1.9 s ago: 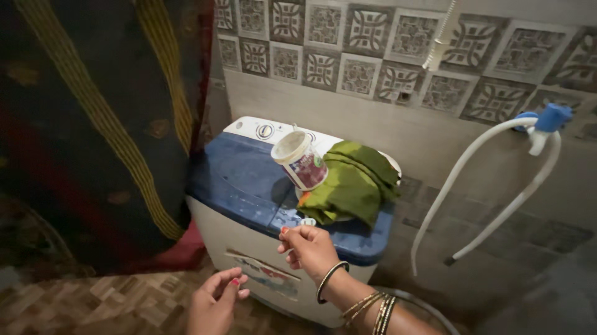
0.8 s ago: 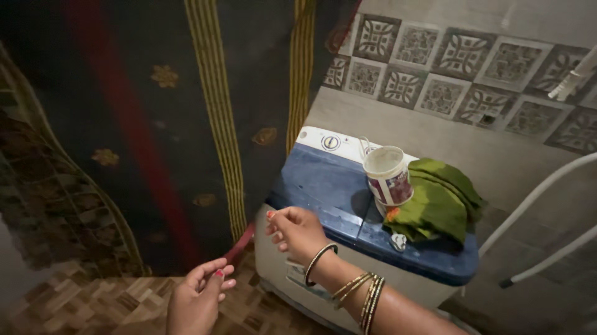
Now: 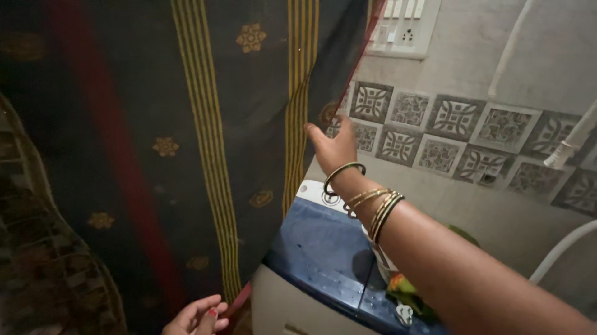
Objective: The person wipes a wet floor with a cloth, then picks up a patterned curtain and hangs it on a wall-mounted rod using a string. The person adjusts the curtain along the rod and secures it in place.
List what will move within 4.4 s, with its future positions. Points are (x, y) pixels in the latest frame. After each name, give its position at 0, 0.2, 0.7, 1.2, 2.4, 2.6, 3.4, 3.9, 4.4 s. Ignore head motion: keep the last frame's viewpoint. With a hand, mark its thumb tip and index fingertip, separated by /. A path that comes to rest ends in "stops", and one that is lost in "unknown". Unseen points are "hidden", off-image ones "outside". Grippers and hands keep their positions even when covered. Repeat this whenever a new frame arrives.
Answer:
dark patterned curtain with yellow stripes: (173, 163) (173, 160) (172, 147) (177, 125) (185, 100) (186, 94) (209, 87) (220, 93) (226, 86)
left hand: (213, 305)/(212, 299) (211, 304)/(211, 301) (226, 238)/(230, 235) (265, 179)/(265, 175) (292, 165)/(287, 166) (302, 159)/(297, 162) (368, 143)/(361, 142) (376, 138)/(370, 134) (357, 145)/(350, 146)
right hand: (308, 123)/(332, 113) (305, 106)/(340, 92) (286, 89)/(322, 81) (291, 94)/(293, 104) (342, 63)/(349, 70) (350, 70)/(365, 63) (374, 109)/(372, 117) (373, 115)/(376, 122) (365, 137)/(366, 139)

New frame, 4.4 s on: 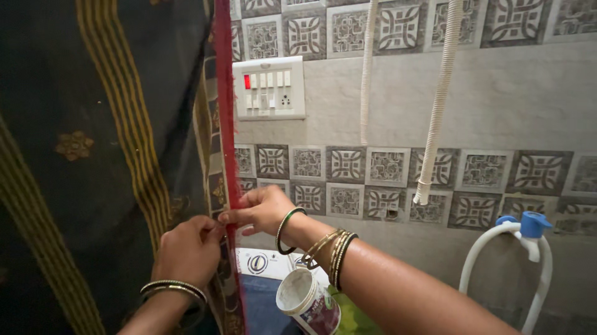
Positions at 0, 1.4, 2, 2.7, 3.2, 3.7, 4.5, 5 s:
dark patterned curtain with yellow stripes: (112, 172) (14, 198) (13, 200) (79, 192) (85, 199) (94, 211) (122, 189) (145, 165)
left hand: (218, 228)/(215, 229) (163, 250)/(168, 248) (134, 261)/(140, 255) (156, 330)/(151, 306) outside outside (208, 325)/(186, 283) (313, 276)/(326, 251)
right hand: (224, 219)/(231, 217) (193, 286)/(187, 269) (234, 263)/(230, 265) (265, 275)/(268, 267) (274, 293)/(267, 288) (292, 325)/(283, 320) (299, 247)/(301, 250) (319, 253)/(315, 264)

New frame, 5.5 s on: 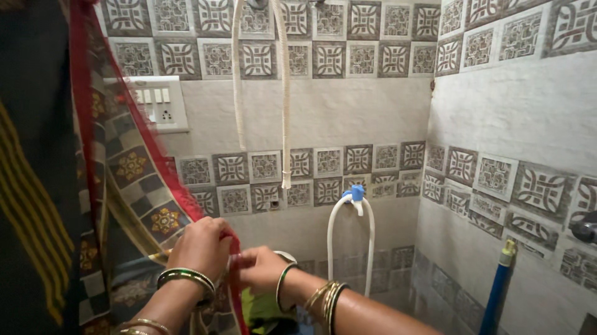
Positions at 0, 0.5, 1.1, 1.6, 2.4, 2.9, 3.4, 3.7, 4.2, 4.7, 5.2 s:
dark patterned curtain with yellow stripes: (75, 186) (68, 193) (101, 213) (87, 218) (43, 209) (50, 197) (46, 190) (63, 188) (55, 191) (32, 183) (24, 178)
left hand: (227, 237)/(230, 237) (238, 255)/(239, 254) (177, 277)/(153, 257) (116, 324)/(75, 324) (176, 308)/(164, 296) (208, 288)/(193, 271) (218, 283)/(205, 271) (223, 282)/(212, 273) (221, 274)/(212, 269) (195, 221)/(179, 226) (192, 221)/(183, 223)
right hand: (230, 276)/(226, 271) (274, 293)/(276, 297) (278, 268)/(277, 271) (270, 273)/(270, 276) unknown

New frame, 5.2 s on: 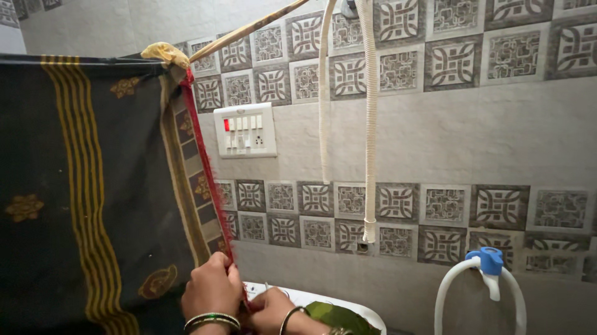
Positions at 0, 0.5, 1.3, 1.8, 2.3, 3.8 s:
dark patterned curtain with yellow stripes: (103, 205) (104, 196) (71, 165) (55, 164) (99, 149) (145, 119)
left hand: (234, 266)/(227, 266) (242, 259)/(234, 258) (198, 212)/(200, 214) (105, 105)/(97, 87) (100, 82)/(86, 51) (153, 58)/(149, 38)
right hand: (246, 318)/(247, 317) (215, 208)/(220, 215) (201, 128)/(202, 130) (177, 99)/(191, 104) (168, 81)/(187, 82) (208, 56)/(219, 62)

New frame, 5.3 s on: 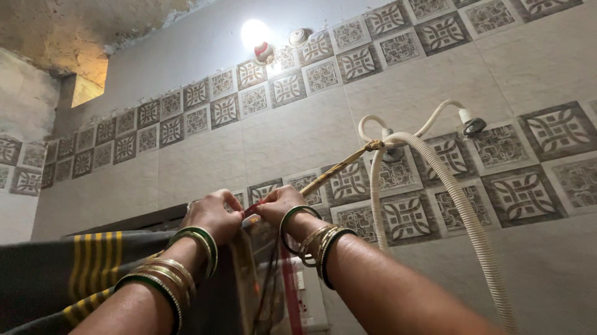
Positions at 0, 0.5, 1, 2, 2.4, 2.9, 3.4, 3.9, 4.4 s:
dark patterned curtain with yellow stripes: (112, 274) (121, 281) (130, 288) (193, 316) (185, 322) (187, 326) (186, 328) outside outside
left hand: (242, 216)/(240, 215) (249, 236)/(238, 232) (252, 240)/(241, 237) (229, 249)/(215, 259) (179, 269)/(181, 266) (224, 254)/(221, 248) (190, 269)/(192, 262) (193, 264)/(186, 271) (191, 265)/(182, 272)
right hand: (255, 207)/(261, 210) (255, 227)/(260, 229) (255, 256)/(260, 232) (271, 251)/(263, 245) (273, 250)/(260, 246) (275, 255)/(264, 248) (276, 255)/(264, 249) (267, 253)/(258, 243) (215, 232)/(215, 228)

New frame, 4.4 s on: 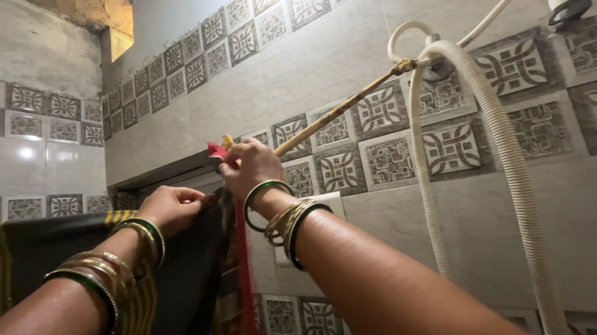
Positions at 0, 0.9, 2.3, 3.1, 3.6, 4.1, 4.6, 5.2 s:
dark patterned curtain with yellow stripes: (173, 279) (152, 275) (114, 287) (87, 295) (70, 300) (55, 312) (25, 330) (23, 330)
left hand: (211, 201)/(206, 207) (169, 214)/(175, 209) (111, 235)/(128, 225) (92, 237)/(110, 227) (29, 254)/(44, 249) (18, 259)/(44, 251) (5, 260)/(28, 249) outside
right hand: (223, 168)/(226, 165) (229, 206)/(229, 205) (181, 213)/(186, 214) (110, 229)/(119, 231) (118, 231)/(126, 233) (65, 241)/(99, 236) (17, 260)/(42, 254) (26, 262)/(46, 255)

